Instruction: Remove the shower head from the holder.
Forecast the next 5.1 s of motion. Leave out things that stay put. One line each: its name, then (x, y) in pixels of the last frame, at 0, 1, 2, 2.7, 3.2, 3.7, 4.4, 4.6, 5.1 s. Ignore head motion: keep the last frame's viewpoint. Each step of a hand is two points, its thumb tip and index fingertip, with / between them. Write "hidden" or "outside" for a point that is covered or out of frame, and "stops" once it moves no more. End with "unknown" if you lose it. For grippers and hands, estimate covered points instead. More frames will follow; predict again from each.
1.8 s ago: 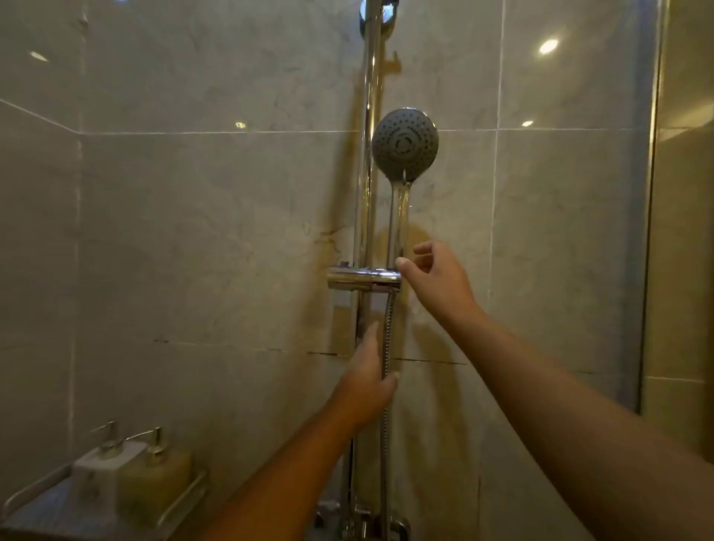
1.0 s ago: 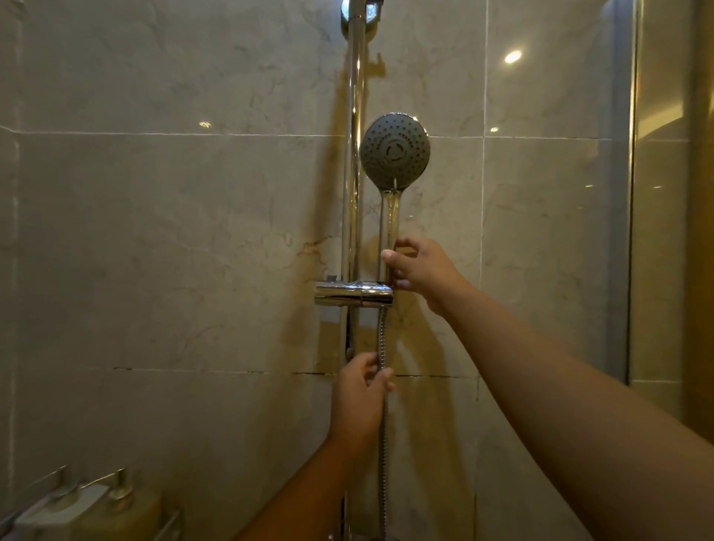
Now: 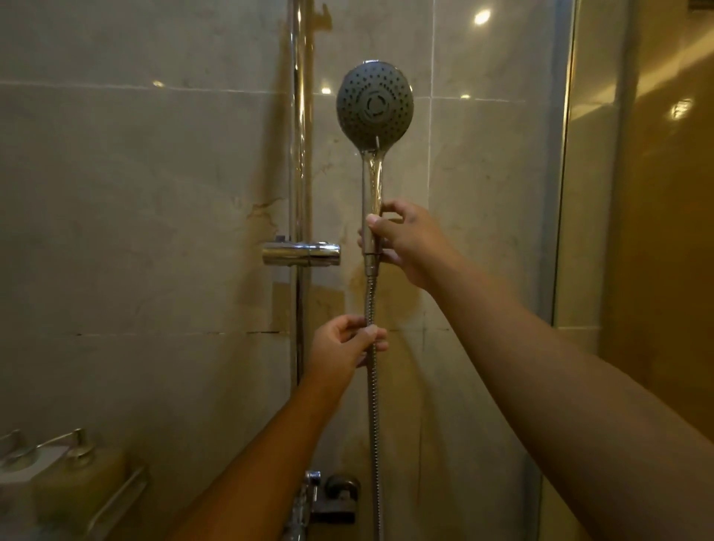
chrome handheld shower head: (373, 157) (313, 503) (375, 500) (371, 442) (361, 426) (367, 422) (345, 422) (334, 415) (344, 423)
flexible metal shower hose: (374, 407) outside outside outside outside outside outside outside outside
left hand: (374, 330)/(372, 322) outside outside outside outside outside outside outside outside
right hand: (369, 220)/(368, 215) outside (353, 492)/(352, 540) (341, 461)/(350, 475) (335, 455)/(345, 468) (340, 462)/(348, 458) (332, 465)/(341, 458) (341, 456)/(328, 464) (331, 456)/(341, 463)

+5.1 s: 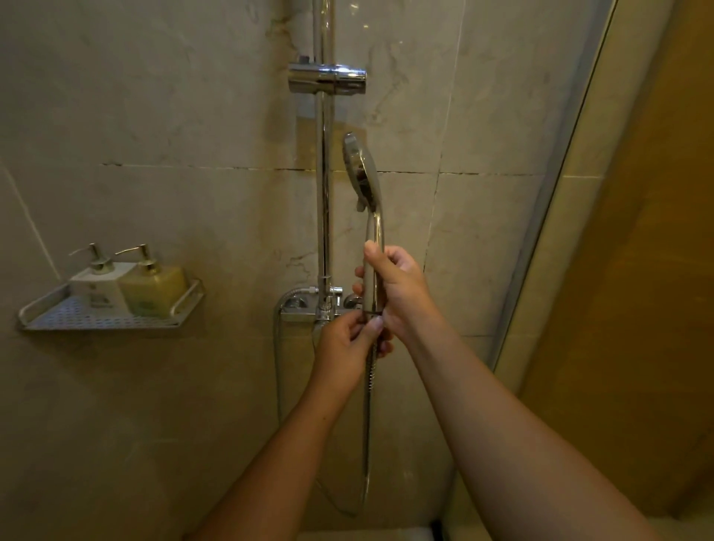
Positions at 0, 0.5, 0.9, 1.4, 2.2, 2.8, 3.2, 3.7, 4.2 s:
chrome handheld shower head: (374, 218) (378, 193) (375, 206) (370, 211) (361, 224) (369, 219) (367, 207) (364, 203) (373, 200)
flexible metal shower hose: (366, 485) (347, 491) (362, 481) (359, 475) (374, 457) (362, 463) (370, 485) (358, 488) (351, 480)
left hand: (378, 320)/(385, 321) (372, 300)/(379, 297) (379, 309)/(377, 304) (376, 313)/(378, 307) (382, 327)/(384, 317) (382, 322)/(384, 321) (378, 309)/(378, 312) (376, 303)/(373, 302) (369, 301)/(369, 300)
right hand: (362, 244)/(367, 256) (381, 224)/(362, 228) (363, 240)/(358, 243) (365, 246)/(362, 244) (362, 266)/(365, 247) (368, 256)/(366, 255) (365, 248)/(369, 227) (347, 247)/(363, 228) (362, 242)/(359, 240)

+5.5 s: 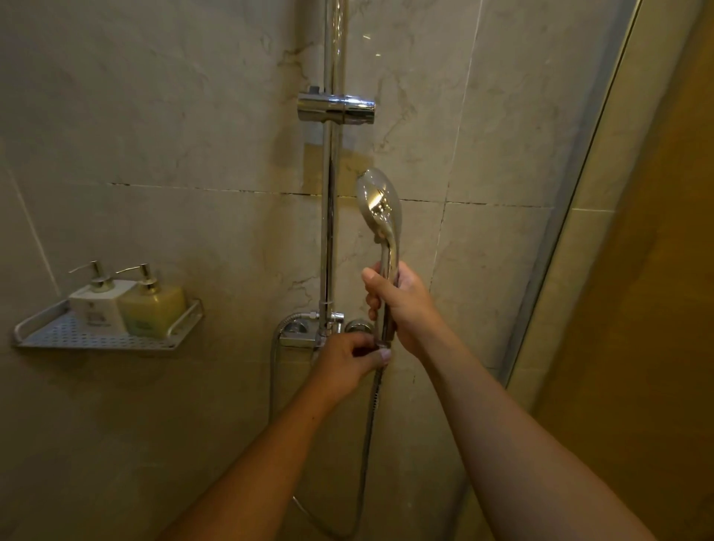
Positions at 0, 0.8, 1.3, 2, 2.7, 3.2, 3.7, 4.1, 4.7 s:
chrome handheld shower head: (388, 245) (394, 241) (408, 242) (401, 244) (405, 268) (413, 233) (489, 237) (458, 269) (426, 186)
flexible metal shower hose: (360, 502) (360, 504) (358, 501) (369, 498) (370, 517) (372, 489) (380, 461) (389, 445) (397, 311)
left hand: (390, 351)/(392, 348) (391, 350)/(392, 348) (398, 352)/(399, 349) (398, 353)/(400, 351) (393, 355)/(394, 349) (398, 351)/(406, 347) (400, 344)/(404, 339) (412, 319)/(411, 306) (403, 201)/(410, 196)
right hand: (362, 273)/(368, 274) (370, 270)/(364, 250) (393, 264)/(393, 271) (377, 267)/(383, 274) (400, 275)/(394, 274) (394, 252)/(395, 242) (476, 255)/(466, 251) (450, 278)/(433, 291) (392, 224)/(402, 214)

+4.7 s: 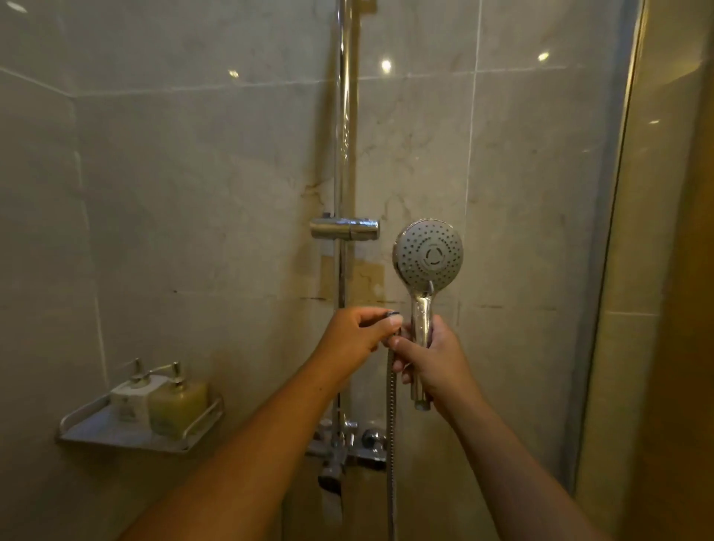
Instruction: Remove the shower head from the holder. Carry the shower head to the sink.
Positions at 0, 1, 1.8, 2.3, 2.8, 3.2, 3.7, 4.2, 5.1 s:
chrome handheld shower head: (423, 299) (386, 160) (403, 205) (456, 294) (633, 492) outside hidden hidden hidden
flexible metal shower hose: (392, 435) (372, 317) (370, 331) (365, 326) (365, 326) (365, 326) hidden hidden hidden
left hand: (398, 315)/(404, 311) (377, 287)/(383, 280) (374, 322)/(377, 309) (433, 373)/(435, 364) outside outside unknown
right hand: (389, 337)/(400, 326) (369, 196)/(381, 189) (381, 221)/(385, 227) (437, 302)/(437, 299) (592, 498)/(586, 489) outside unknown

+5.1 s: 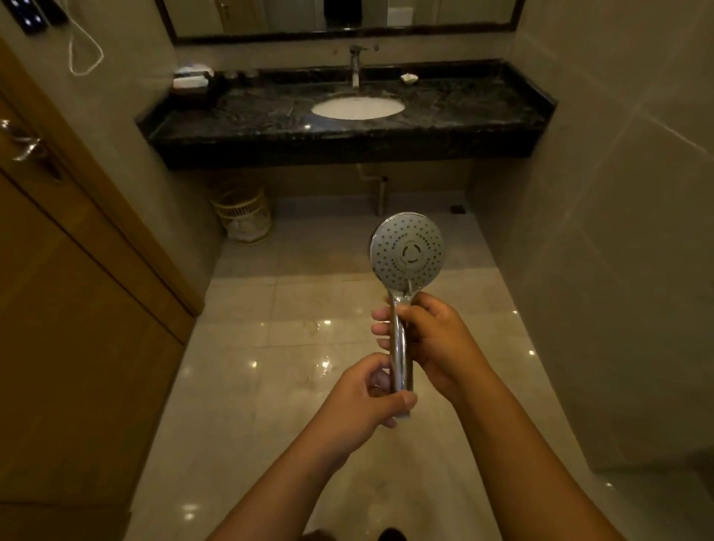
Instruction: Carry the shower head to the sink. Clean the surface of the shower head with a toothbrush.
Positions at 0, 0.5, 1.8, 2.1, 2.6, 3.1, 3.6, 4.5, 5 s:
chrome handheld shower head: (402, 298) (363, 211) (341, 82) (342, 78) (318, 66) (294, 66) (264, 79) (269, 82) (280, 63)
toothbrush: hidden (291, 113) (291, 113) (291, 113) (291, 113) (291, 113) (293, 117) (305, 96) (301, 66)
left hand: (413, 395)/(408, 373) (366, 266)/(369, 260) (345, 99)/(346, 98) (344, 93)/(345, 94) (319, 74)/(322, 78) (294, 69)/(298, 70) (268, 79)/(271, 86) (275, 84)/(275, 88) (283, 62)/(285, 66)
right hand: (398, 307)/(386, 300) (362, 224)/(357, 215) (339, 89)/(336, 83) (340, 84)/(338, 79) (317, 68)/(316, 70) (291, 66)/(292, 70) (288, 99)/(290, 102) (300, 82)/(299, 85) (297, 50)/(295, 60)

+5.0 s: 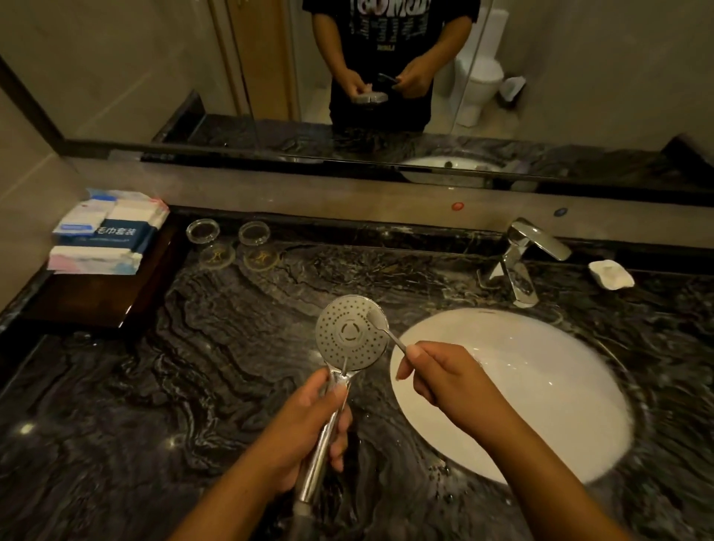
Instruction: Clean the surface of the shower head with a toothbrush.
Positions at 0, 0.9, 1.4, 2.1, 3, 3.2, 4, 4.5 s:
chrome handheld shower head: (341, 377) (349, 382) (348, 390) (347, 396) (362, 381) (365, 382) (359, 385) (366, 394)
toothbrush: (402, 347) (402, 330) (372, 368) (360, 375) (368, 340) (409, 314) (398, 337) (383, 387)
left hand: (353, 384)/(355, 383) (361, 396)/(362, 375) (361, 404)/(363, 387) (359, 412)/(361, 388) (375, 393)/(376, 374) (377, 394)/(378, 379) (370, 399)/(372, 387) (377, 402)/(380, 393)
right hand: (410, 340)/(399, 379) (406, 328)/(413, 376) (375, 373)/(395, 419) (364, 378)/(388, 419) (372, 342)/(389, 389) (415, 312)/(418, 360) (402, 336)/(414, 383) (388, 389)/(412, 442)

